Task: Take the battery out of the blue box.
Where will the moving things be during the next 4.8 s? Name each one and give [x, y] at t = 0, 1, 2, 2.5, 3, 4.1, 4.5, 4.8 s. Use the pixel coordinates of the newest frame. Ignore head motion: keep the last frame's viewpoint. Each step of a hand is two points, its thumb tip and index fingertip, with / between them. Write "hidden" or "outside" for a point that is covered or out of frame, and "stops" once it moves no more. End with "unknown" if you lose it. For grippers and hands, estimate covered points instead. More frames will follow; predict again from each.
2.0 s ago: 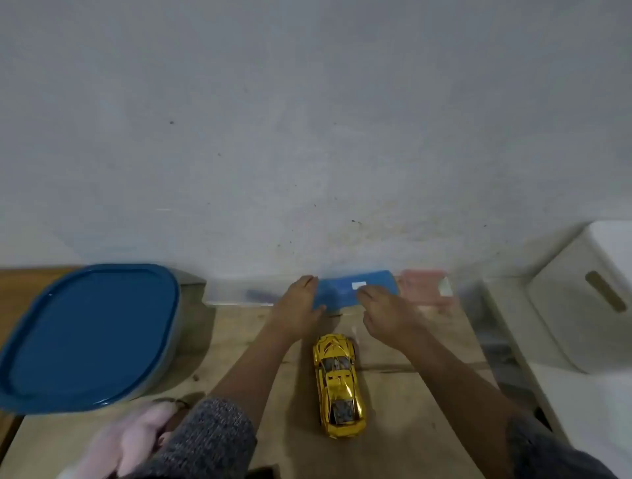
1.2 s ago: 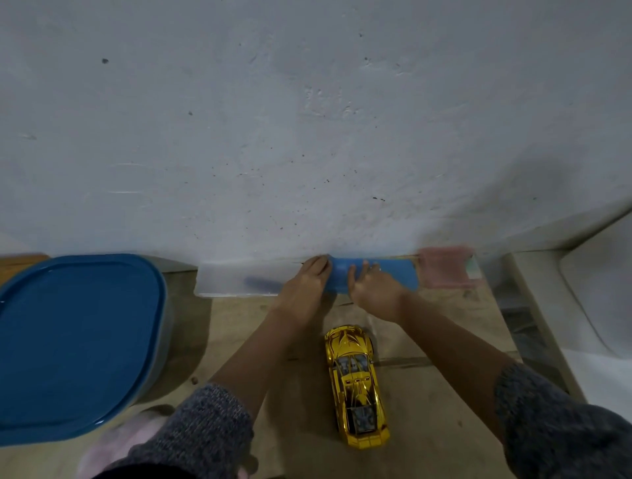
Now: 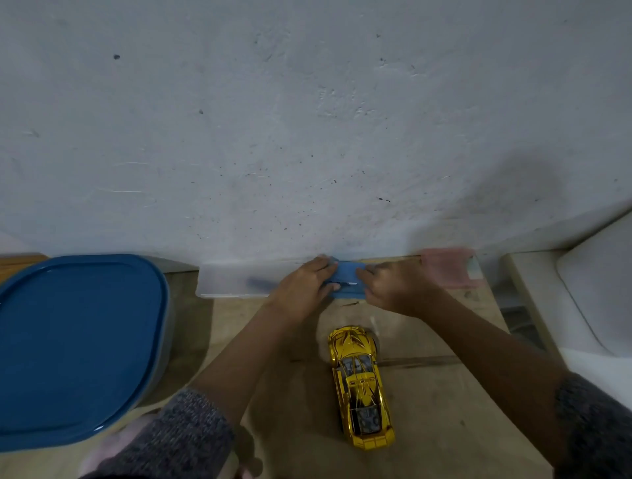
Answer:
bunch of blue and white batteries: hidden [331, 275] [324, 278] [321, 279] [378, 305] [377, 306] [373, 314] [373, 314]
left hand: [337, 280]/[336, 255] [332, 252]/[334, 246] [329, 255]/[334, 250] [327, 256]/[331, 256] [327, 267]/[329, 265] [327, 289]/[340, 256] stops
right hand: [369, 286]/[371, 283] [329, 279]/[337, 278] [316, 274]/[322, 282] [316, 277]/[328, 277] [368, 301]/[371, 305] [376, 310]/[374, 291] [384, 295]/[380, 280] [370, 288]/[366, 274]

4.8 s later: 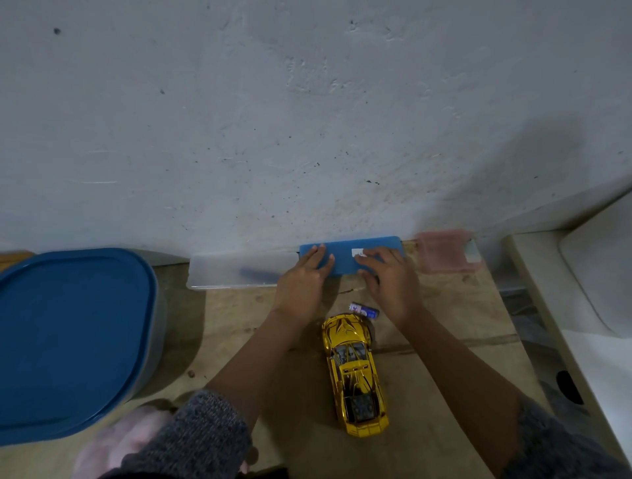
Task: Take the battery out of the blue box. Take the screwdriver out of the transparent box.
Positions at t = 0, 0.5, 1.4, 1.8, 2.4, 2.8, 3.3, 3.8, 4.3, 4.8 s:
transparent plastic box: [242, 270] [242, 270] [219, 272] [233, 270] [234, 269] [218, 272] [223, 265] [228, 271] [230, 272] [218, 304]
black-handled screwdriver: hidden hidden hidden hidden hidden [167, 277] [167, 277] [201, 294] [209, 290] [386, 349]
left hand: [320, 279]/[331, 244] [253, 277]/[213, 245] [214, 292]/[190, 269] [214, 292]/[193, 269] [218, 290]/[193, 270] [217, 292]/[191, 269] [212, 283]/[188, 267] [207, 300]/[186, 280] [206, 299]/[186, 279] [226, 296]/[208, 278]
right hand: [364, 275]/[360, 261] [318, 263]/[306, 255] [248, 292]/[249, 277] [244, 272]/[229, 258] [246, 279]/[231, 269] [235, 265]/[239, 258] [248, 257]/[247, 254] [242, 289]/[243, 277] [244, 283]/[247, 273] [373, 303]/[381, 301]

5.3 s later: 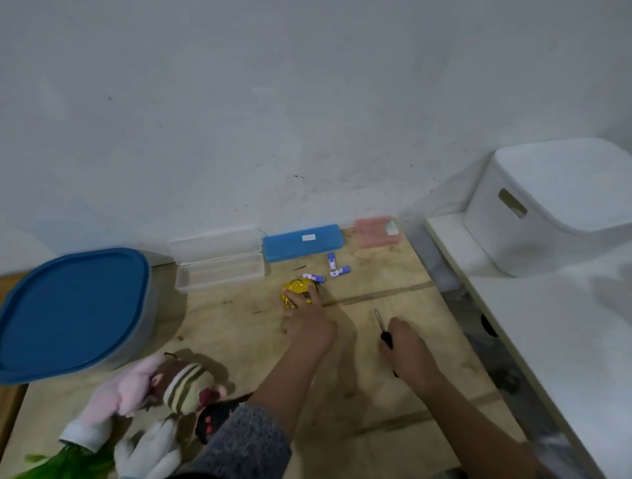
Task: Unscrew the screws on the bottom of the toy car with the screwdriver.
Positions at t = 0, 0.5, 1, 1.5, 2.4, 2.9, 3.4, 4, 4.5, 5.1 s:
black-handled screwdriver: [386, 339] [389, 362] [393, 383] [393, 383] [393, 383] [393, 383] [393, 383] [393, 383] [393, 383] [377, 333]
gold toy car: [300, 298] [304, 318] [241, 250] [250, 214] [253, 213] [243, 231] [245, 232] [242, 243] [275, 287] [281, 332]
black battery cover: hidden hidden hidden [255, 210] [259, 214] [250, 232] [256, 232] [250, 243] [279, 290] [283, 334]
left hand: [330, 317]/[308, 281] [317, 304]/[288, 280] [253, 250]/[224, 215] [261, 246]/[197, 168] [269, 257]/[241, 184] [257, 280]/[231, 215] [264, 277]/[228, 208] [259, 287]/[230, 224] [281, 324]/[266, 273] [287, 367]/[274, 316]
right hand: [381, 335]/[389, 337] [366, 320]/[370, 326] [280, 262]/[279, 262] [280, 257]/[298, 223] [283, 274]/[291, 208] [272, 290]/[280, 224] [276, 287]/[287, 225] [270, 299]/[276, 236] [334, 318]/[334, 289] [375, 335]/[379, 341]

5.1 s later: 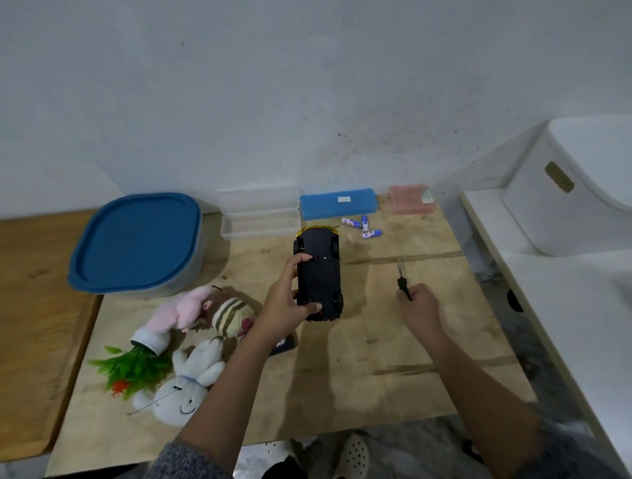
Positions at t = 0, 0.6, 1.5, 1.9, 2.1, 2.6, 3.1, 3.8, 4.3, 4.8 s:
black-handled screwdriver: [404, 286] [308, 181] [309, 187] [315, 180] [317, 182] [299, 201] [282, 206] [282, 192] [286, 187] [288, 189]
gold toy car: [318, 274] [271, 209] [280, 211] [280, 207] [281, 207] [267, 214] [262, 220] [262, 204] stops
black battery cover: [319, 276] [273, 211] [281, 215] [282, 210] [282, 210] [269, 219] [264, 225] [264, 210] stops
left hand: [320, 305]/[312, 258] [282, 246]/[260, 195] [290, 248]/[271, 197] [290, 243]/[271, 191] [290, 243]/[270, 193] [271, 252]/[258, 198] [268, 259]/[252, 207] [272, 244]/[251, 191] stops
right hand: [400, 292]/[404, 298] [318, 176]/[329, 171] [318, 183]/[327, 179] [324, 179]/[331, 175] [327, 177]/[335, 175] [307, 200]/[309, 193] [297, 196]/[302, 197] [301, 190]/[303, 180] [303, 187]/[307, 178] [304, 186]/[309, 178]

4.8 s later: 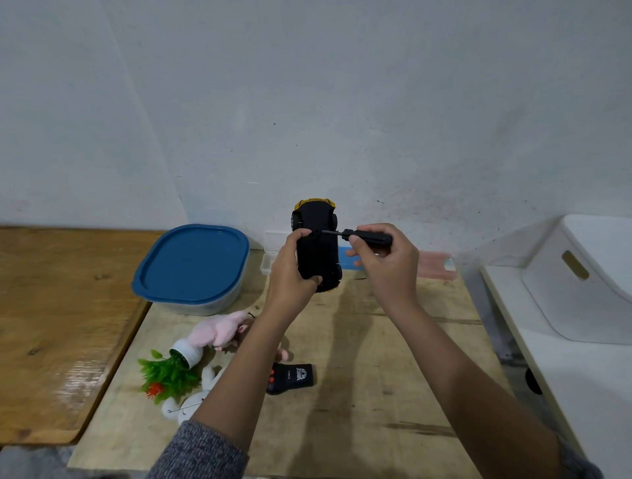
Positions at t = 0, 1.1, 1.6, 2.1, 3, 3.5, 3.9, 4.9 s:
black-handled screwdriver: [358, 236] [338, 240] [339, 238] [340, 235] [340, 228] [348, 228] [348, 230] [343, 230]
gold toy car: [317, 245] [307, 253] [310, 252] [308, 248] [316, 245] [319, 244] [318, 244] [313, 246]
left hand: [318, 279]/[310, 233] [305, 285]/[301, 240] [310, 286]/[304, 242] [309, 281]/[302, 236] [318, 279]/[309, 233] [321, 278]/[313, 233] [321, 278]/[312, 232] [316, 278]/[305, 233]
right hand: [355, 236]/[359, 231] [341, 239]/[335, 237] [342, 236]/[336, 226] [333, 224]/[339, 223] [346, 209]/[352, 218] [344, 225]/[348, 213] [339, 224]/[349, 221] [336, 220]/[345, 221]

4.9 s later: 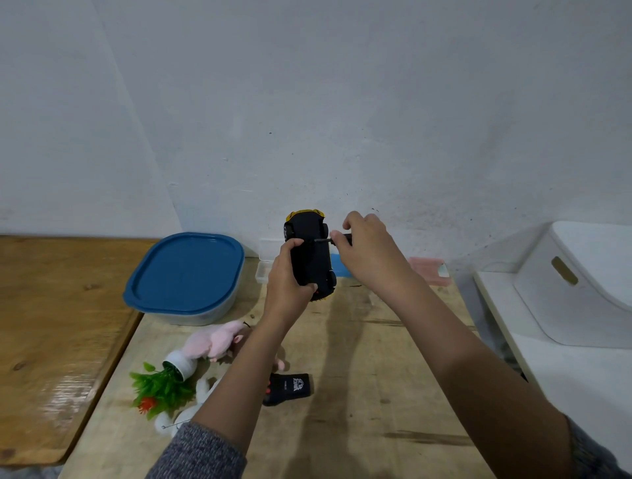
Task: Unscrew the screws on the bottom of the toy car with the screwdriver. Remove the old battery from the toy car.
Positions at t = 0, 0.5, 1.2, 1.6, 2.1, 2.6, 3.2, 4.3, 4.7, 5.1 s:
black-handled screwdriver: [341, 239] [342, 240] [341, 244] [342, 245] [357, 239] [405, 351] hidden hidden hidden hidden
gold toy car: [310, 255] [314, 255] [312, 254] [316, 256] [309, 262] [306, 307] [313, 308] [302, 312] [309, 314] [322, 289]
black battery cover: [311, 259] [315, 258] [313, 258] [317, 259] [311, 264] [309, 305] [315, 306] [365, 333] [369, 358] [367, 353]
left hand: [313, 287]/[302, 242] [317, 286]/[306, 242] [316, 286]/[305, 242] [319, 288]/[309, 243] [313, 291]/[302, 248] [310, 337]/[299, 295] [316, 339]/[305, 295] [303, 341]/[281, 287] [311, 343]/[289, 288] [325, 318]/[302, 262]
right hand: [334, 230]/[342, 231] [357, 251]/[339, 250] [347, 250]/[348, 244] [345, 248]/[351, 240] [360, 239]/[364, 239] [405, 357]/[412, 360] [353, 305]/[346, 296] [377, 331]/[375, 328] [383, 354]/[379, 346] [343, 296]/[337, 274]

